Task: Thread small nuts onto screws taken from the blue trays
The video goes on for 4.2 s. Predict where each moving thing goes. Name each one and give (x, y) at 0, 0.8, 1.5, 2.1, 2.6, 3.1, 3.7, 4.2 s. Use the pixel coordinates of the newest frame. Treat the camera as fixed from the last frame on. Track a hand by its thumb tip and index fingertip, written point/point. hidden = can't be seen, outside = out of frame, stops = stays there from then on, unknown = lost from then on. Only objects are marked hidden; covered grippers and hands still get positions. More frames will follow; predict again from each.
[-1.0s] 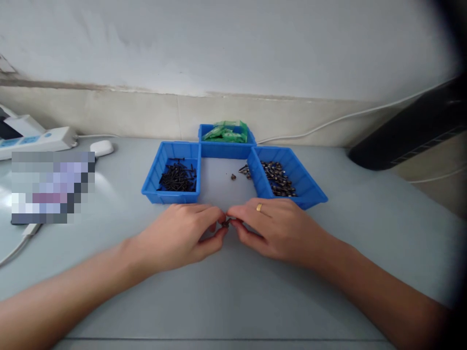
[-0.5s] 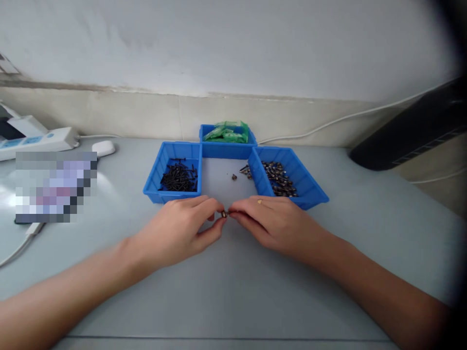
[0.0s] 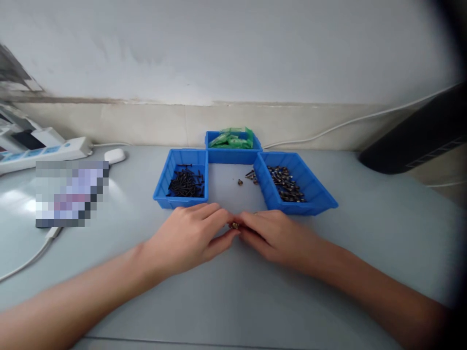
small metal nut: (240, 183) (240, 183) (240, 183) (236, 201) (231, 219) (234, 221) stops
left hand: (233, 233)/(228, 228) (225, 233)/(226, 233) (222, 232)/(213, 237) (219, 233)/(210, 239) (223, 228)/(218, 232) stops
right hand: (239, 230)/(241, 237) (244, 228)/(241, 231) (284, 179)/(287, 182) (242, 189)/(238, 192) (236, 223)/(228, 221) (235, 222)/(228, 225) (236, 224)/(243, 240) (238, 227)/(235, 228)

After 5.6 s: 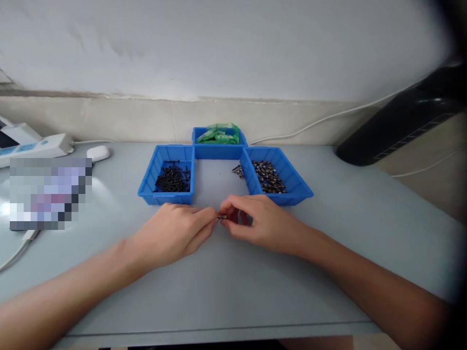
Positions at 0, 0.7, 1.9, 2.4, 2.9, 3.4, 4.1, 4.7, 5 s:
small metal nut: (224, 217) (222, 217) (214, 220) (216, 221) (214, 216) (212, 215) (219, 218) (216, 217) (215, 222)
left hand: (212, 223)/(204, 232) (211, 220)/(211, 223) (212, 224)/(205, 228) (215, 224)/(206, 228) (212, 221)/(211, 219) (211, 220)/(210, 218) (213, 222)/(216, 220) (210, 221)/(215, 218) (211, 226)/(206, 230)
right hand: (226, 224)/(221, 222) (224, 225)/(236, 231) (220, 225)/(234, 235) (224, 224)/(237, 233) (226, 223)/(228, 230) (228, 222)/(228, 230) (224, 217)/(218, 221) (224, 220)/(227, 229) (224, 221)/(225, 228)

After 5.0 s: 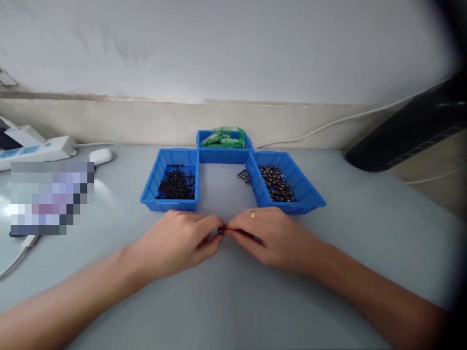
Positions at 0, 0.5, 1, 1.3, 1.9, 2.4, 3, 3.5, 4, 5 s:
small metal nut: (220, 231) (227, 226) (220, 232) (229, 223) (228, 229) (226, 225) (230, 221) (229, 230) (229, 220) (227, 217)
thin black screw: (224, 229) (221, 226) (221, 226) (222, 226) (222, 226) (222, 227) (225, 222) (224, 222) stops
left hand: (216, 235)/(210, 239) (222, 231)/(227, 228) (223, 234)/(218, 234) (219, 232)/(215, 234) (221, 235)/(214, 242) (217, 232)/(208, 241) (218, 229)/(213, 236) (222, 235)/(220, 237) (215, 227)/(214, 229) (216, 225)/(212, 232)
right hand: (230, 231)/(230, 238) (231, 226)/(235, 239) (224, 235)/(235, 244) (228, 229)/(227, 233) (226, 236)/(236, 242) (226, 233)/(227, 229) (229, 229)/(231, 230) (226, 237)/(239, 244) (228, 228)/(230, 228) (228, 225)/(224, 225)

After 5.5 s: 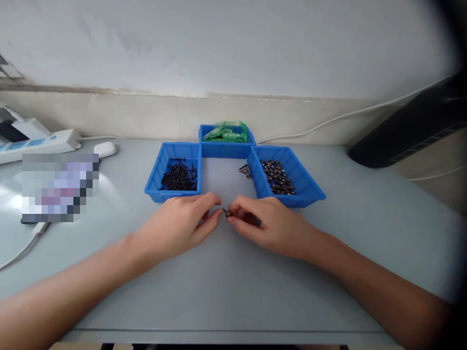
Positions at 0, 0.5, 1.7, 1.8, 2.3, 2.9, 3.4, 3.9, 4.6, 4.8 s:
left hand: (217, 213)/(218, 211) (226, 222)/(215, 231) (217, 221)/(217, 222) (218, 219)/(216, 219) (221, 224)/(221, 222) (220, 219)/(216, 218) (223, 225)/(227, 219) (218, 225)/(215, 224) (220, 223)/(222, 219) (222, 225)/(226, 220)
right hand: (230, 220)/(233, 222) (235, 225)/(241, 231) (229, 222)/(239, 232) (229, 220)/(237, 230) (230, 222)/(235, 232) (232, 215)/(225, 221) (232, 221)/(236, 231) (231, 221)/(234, 228) (233, 221)/(239, 231) (232, 222)/(240, 233)

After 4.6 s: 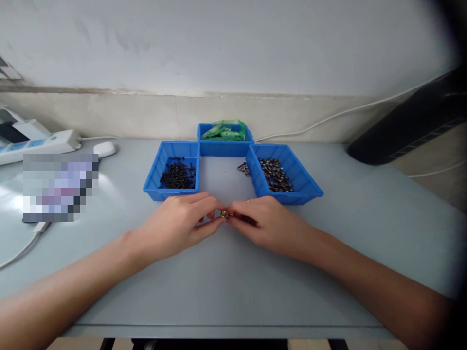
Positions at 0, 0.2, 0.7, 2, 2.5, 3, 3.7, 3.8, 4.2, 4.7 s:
left hand: (218, 220)/(220, 216) (220, 223)/(224, 218) (218, 220)/(216, 218) (218, 218)/(209, 227) (217, 217)/(213, 219) (216, 217)/(209, 227) (218, 219)/(212, 226) (218, 219)/(213, 227) (218, 223)/(217, 227) (217, 220)/(213, 227)
right hand: (231, 219)/(238, 228) (230, 219)/(238, 230) (223, 219)/(224, 222) (227, 219)/(224, 220) (224, 217)/(232, 222) (224, 220)/(231, 221) (231, 221)/(228, 218) (230, 222)/(228, 219) (224, 225)/(229, 223) (220, 222)/(227, 223)

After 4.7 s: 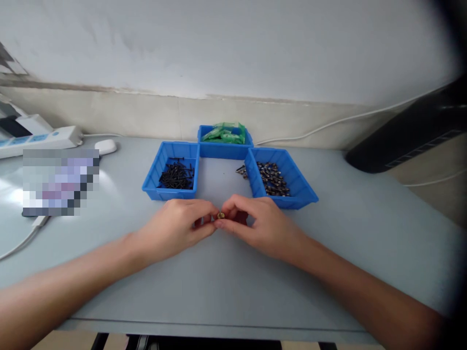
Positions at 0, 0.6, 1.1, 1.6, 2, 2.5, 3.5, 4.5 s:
left hand: (214, 221)/(209, 227) (214, 217)/(211, 227) (212, 217)/(208, 229) (214, 218)/(211, 225) (215, 217)/(215, 215) (215, 215)/(208, 219) (213, 216)/(205, 226) (211, 217)/(209, 226)
right hand: (217, 222)/(223, 224) (228, 223)/(221, 217) (227, 221)/(222, 216) (227, 219)/(227, 216) (224, 219)/(225, 223) (222, 216)/(232, 224) (228, 218)/(223, 210) (226, 222)/(226, 218)

